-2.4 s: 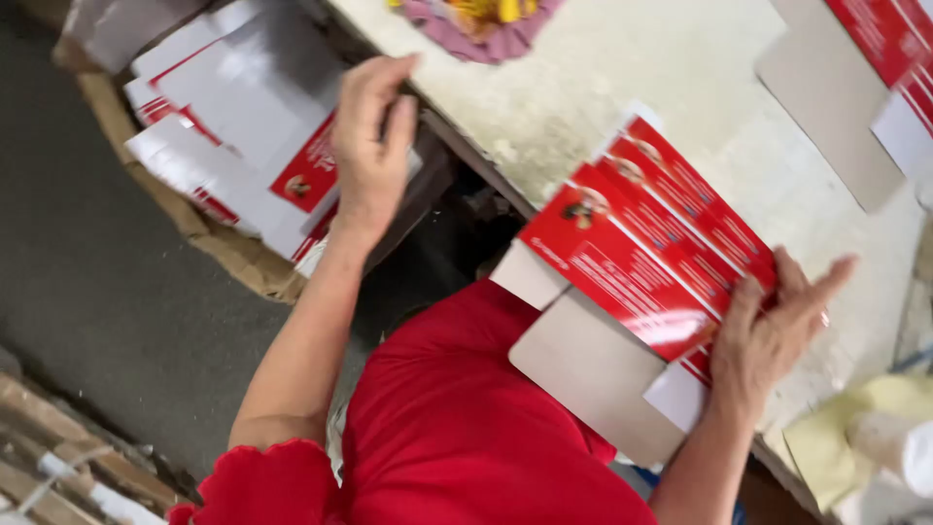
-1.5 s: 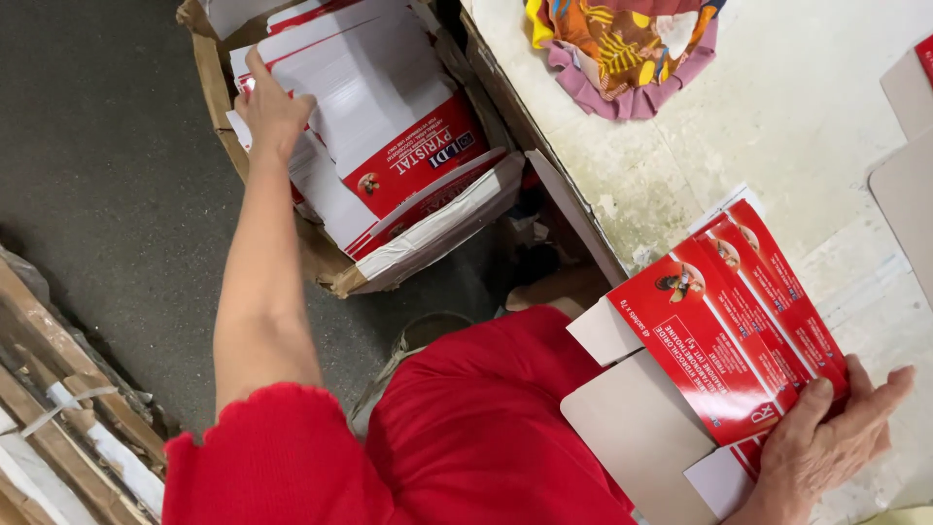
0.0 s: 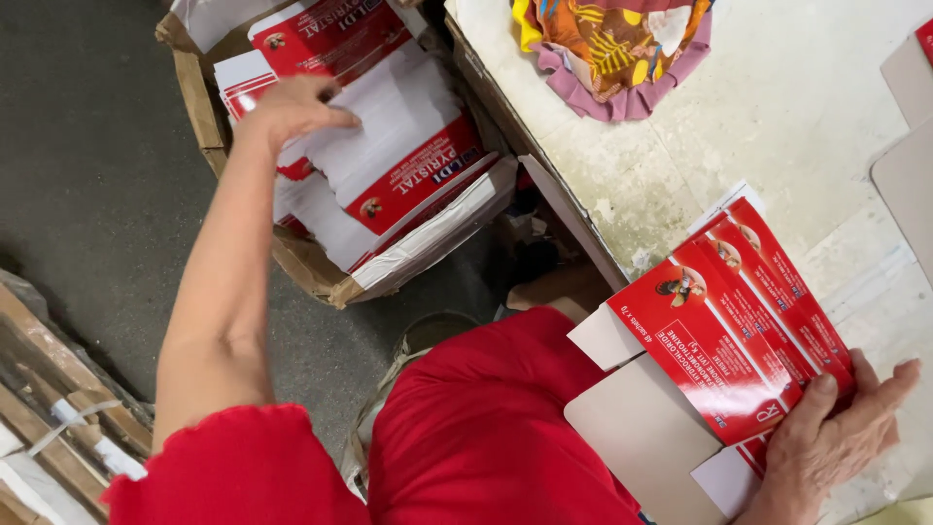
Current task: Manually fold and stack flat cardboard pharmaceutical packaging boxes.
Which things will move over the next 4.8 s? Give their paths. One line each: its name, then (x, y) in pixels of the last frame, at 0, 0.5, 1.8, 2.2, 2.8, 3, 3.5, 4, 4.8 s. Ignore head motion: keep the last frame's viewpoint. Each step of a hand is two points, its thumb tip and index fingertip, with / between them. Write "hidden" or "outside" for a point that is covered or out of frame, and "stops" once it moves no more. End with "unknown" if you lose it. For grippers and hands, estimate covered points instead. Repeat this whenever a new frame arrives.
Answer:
bundle of flat red and white cartons: (391, 146) (409, 165) (375, 141) (257, 119) (203, 147) (299, 48) (615, 123) outside (925, 226)
left hand: (358, 125)/(332, 88) (408, 152)/(397, 131) (365, 169)/(358, 167) (227, 147)/(206, 131) (162, 121)/(153, 100) (325, 118)/(320, 99) (763, 162)/(763, 149) (850, 235)/(912, 178) (758, 328)/(793, 271)
right hand: (826, 370)/(913, 366) (829, 371)/(924, 366) (823, 368)/(914, 359) (824, 357)/(913, 350) (823, 336)/(921, 326) (818, 332)/outside (794, 330)/outside (787, 330)/(929, 347) (856, 243)/outside

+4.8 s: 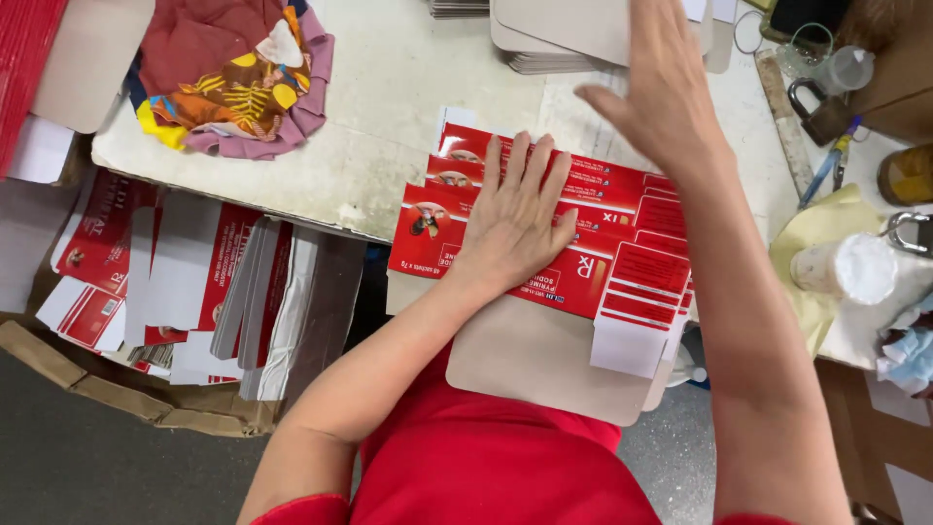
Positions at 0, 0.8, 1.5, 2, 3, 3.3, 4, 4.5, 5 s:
red and white medicine carton: (598, 22) (553, 232) (570, 272) (563, 279) (572, 278) (567, 278) (540, 275) (557, 274) (558, 272)
left hand: (572, 211)/(559, 149) (512, 198)/(529, 129) (462, 184)/(479, 168) (438, 203)/(442, 219) (507, 243)/(502, 176) (534, 283)/(490, 191) (523, 285)/(481, 202) (521, 287)/(486, 204) (542, 274)/(493, 231)
right hand: (586, 93)/outside (603, 274)/(690, 196) (723, 208)/(792, 144) (734, 248)/(776, 202) (625, 266)/(741, 216) (650, 264)/(763, 214) (820, 292)/(834, 253) (732, 252)/(720, 233) (652, 224)/(648, 187)

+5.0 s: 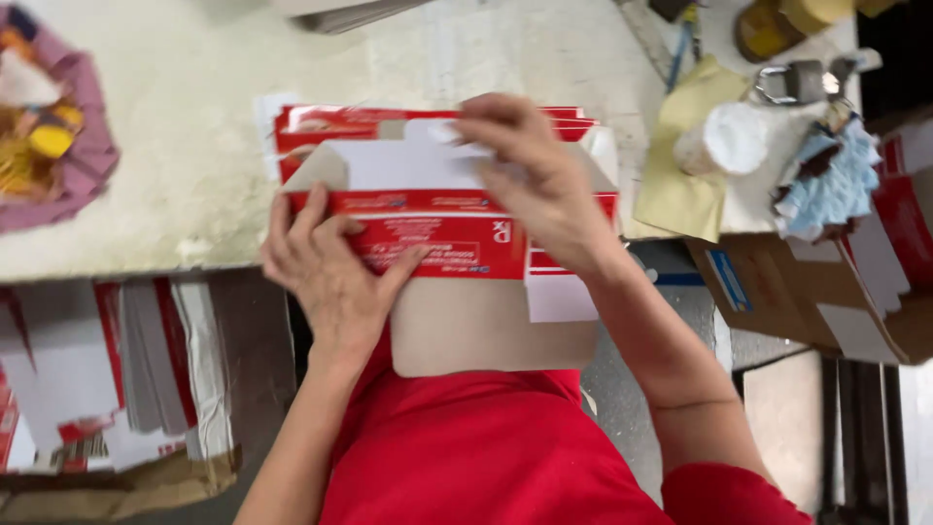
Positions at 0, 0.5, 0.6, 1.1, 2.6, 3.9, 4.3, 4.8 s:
red and white medicine carton: (445, 241) (447, 236) (437, 234) (442, 263) (479, 280) (420, 234) stops
red and white medicine carton: hidden hidden hidden hidden hidden outside (414, 199) (419, 241)
left hand: (427, 249)/(353, 222) (422, 245)/(344, 212) (418, 247)/(349, 211) (422, 171)/(443, 124) (511, 259)/(489, 252) (400, 179)/(417, 122) (387, 181)/(392, 118) (226, 163)/(290, 147)
right hand: (502, 167)/(473, 130) (502, 180)/(461, 160) (558, 176)/(562, 138) (580, 206)/(692, 150) (569, 185)/(550, 74) outside (524, 243)/(573, 97) (498, 187)/(540, 63)

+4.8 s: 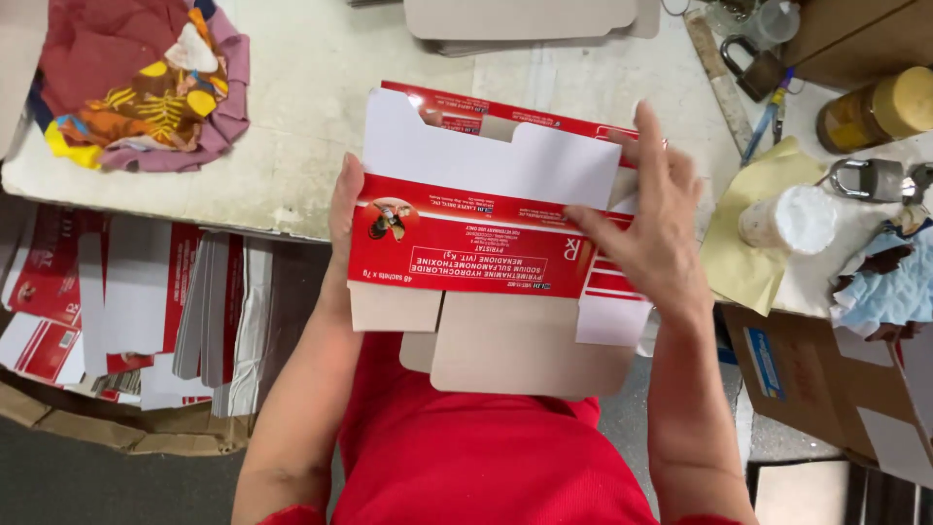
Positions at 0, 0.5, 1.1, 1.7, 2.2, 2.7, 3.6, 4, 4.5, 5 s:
red and white medicine carton: (496, 255) (531, 273) (494, 261) (488, 256) (497, 253) (502, 258) (494, 259) (503, 256) (497, 255) (512, 253)
left hand: (345, 157)/(397, 152) (424, 199)/(450, 203) (345, 183)/(369, 175) (376, 200)/(338, 111) (468, 263)/(397, 180) (468, 268)/(387, 189) (468, 266)/(400, 182) (469, 265)/(404, 181) (468, 265)/(404, 182) (476, 259)/(404, 177)
right hand: (575, 219)/(642, 114) (710, 215)/(793, 175) (659, 260)/(737, 184) (545, 255)/(635, 182) (563, 242)/(666, 174) (632, 223)/(713, 162) (730, 214)/(752, 179) (669, 212)/(659, 200) (681, 213)/(693, 194) (694, 221)/(725, 194)

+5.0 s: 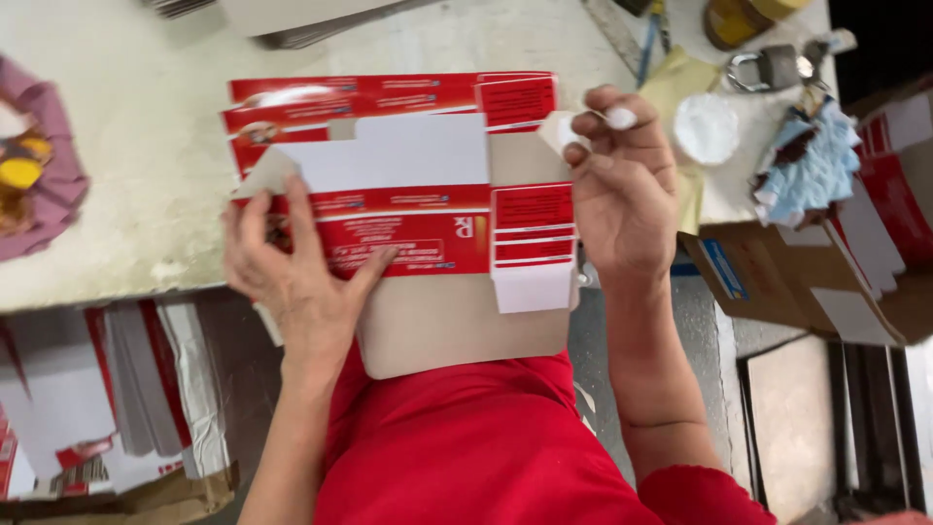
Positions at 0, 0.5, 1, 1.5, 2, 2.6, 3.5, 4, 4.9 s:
red and white medicine carton: (423, 241) (418, 245) (383, 261) (408, 286) (418, 295) (463, 315) (416, 285) (378, 252) (208, 263)
left hand: (397, 253)/(290, 185) (394, 251)/(307, 230) (380, 245)/(367, 182) (405, 203)/(426, 138) (458, 296)/(432, 292) (494, 296)/(478, 299) (379, 232)/(373, 232) (360, 194)/(379, 105) (375, 205)/(374, 147)
right hand: (597, 163)/(618, 128) (343, 189)/(287, 186) (508, 177)/(568, 108) (552, 189)/(630, 134) (502, 268)/(482, 133) (456, 213)/(382, 74) (536, 148)/(560, 81) (496, 122)/(493, 45) (453, 189)/(377, 86)

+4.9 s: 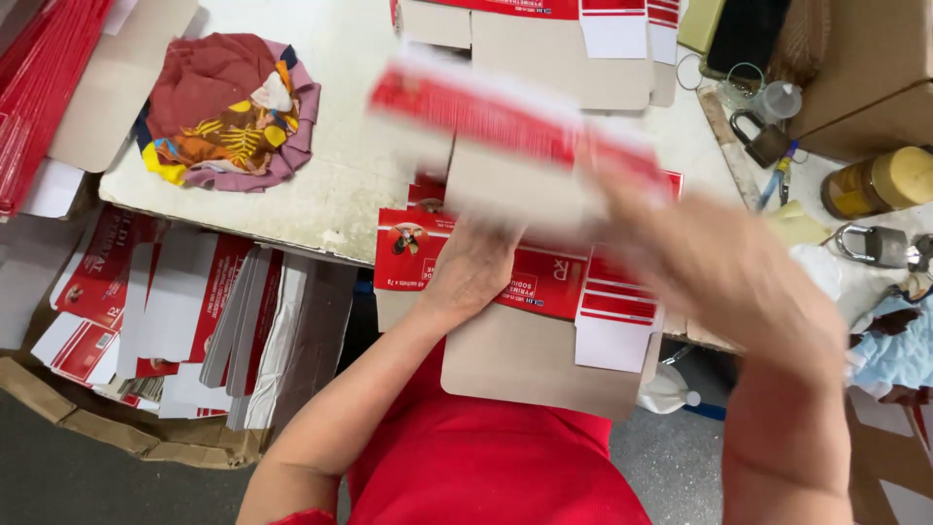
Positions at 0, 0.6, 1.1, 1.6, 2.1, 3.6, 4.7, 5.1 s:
red and white medicine carton: (510, 146) (509, 258) (526, 283) (565, 316) (515, 284) (544, 285) (534, 304) (540, 312)
left hand: (506, 247)/(524, 204) (372, 183)/(440, 163) (409, 190)/(437, 162) (460, 231)/(479, 246) (427, 217)/(415, 147) (503, 283)/(446, 220) (541, 242)/(584, 186) (589, 295)/(570, 258)
right hand: (614, 251)/(599, 166) (552, 291)/(623, 208) (677, 227)/(740, 164) (719, 271)/(769, 236) (589, 280)/(689, 222) (699, 238)/(703, 222) (673, 277)/(767, 250) (592, 329)/(669, 245)

